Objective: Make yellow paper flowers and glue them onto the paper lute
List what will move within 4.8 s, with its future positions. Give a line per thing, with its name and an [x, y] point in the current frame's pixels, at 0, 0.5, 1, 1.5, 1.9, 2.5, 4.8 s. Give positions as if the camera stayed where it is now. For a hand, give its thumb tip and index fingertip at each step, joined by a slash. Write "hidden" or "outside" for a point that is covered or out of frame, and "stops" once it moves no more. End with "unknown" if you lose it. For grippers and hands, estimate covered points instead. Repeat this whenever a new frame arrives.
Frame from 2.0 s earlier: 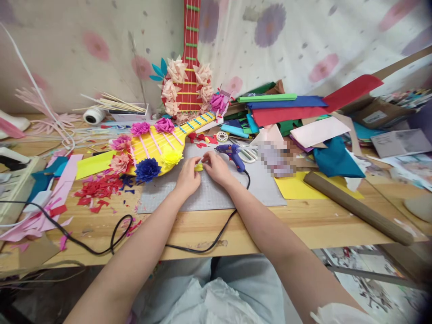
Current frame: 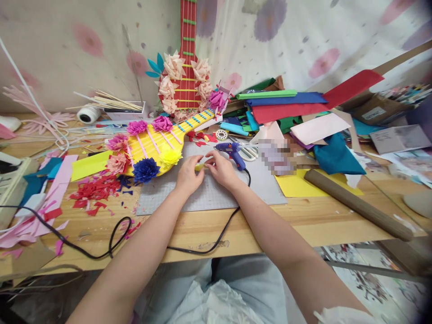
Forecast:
blue hot glue gun: [231, 150] [231, 150] [230, 149] [229, 158] [226, 160] [226, 159] [231, 148]
left hand: [201, 169]/[204, 158] [200, 166]/[200, 161] stops
right hand: [207, 165]/[205, 158] [229, 166]/[231, 164] [225, 156]/[231, 157] [226, 166]/[230, 170] [223, 169]/[227, 171] [224, 168]/[227, 170] [210, 168]/[205, 157]

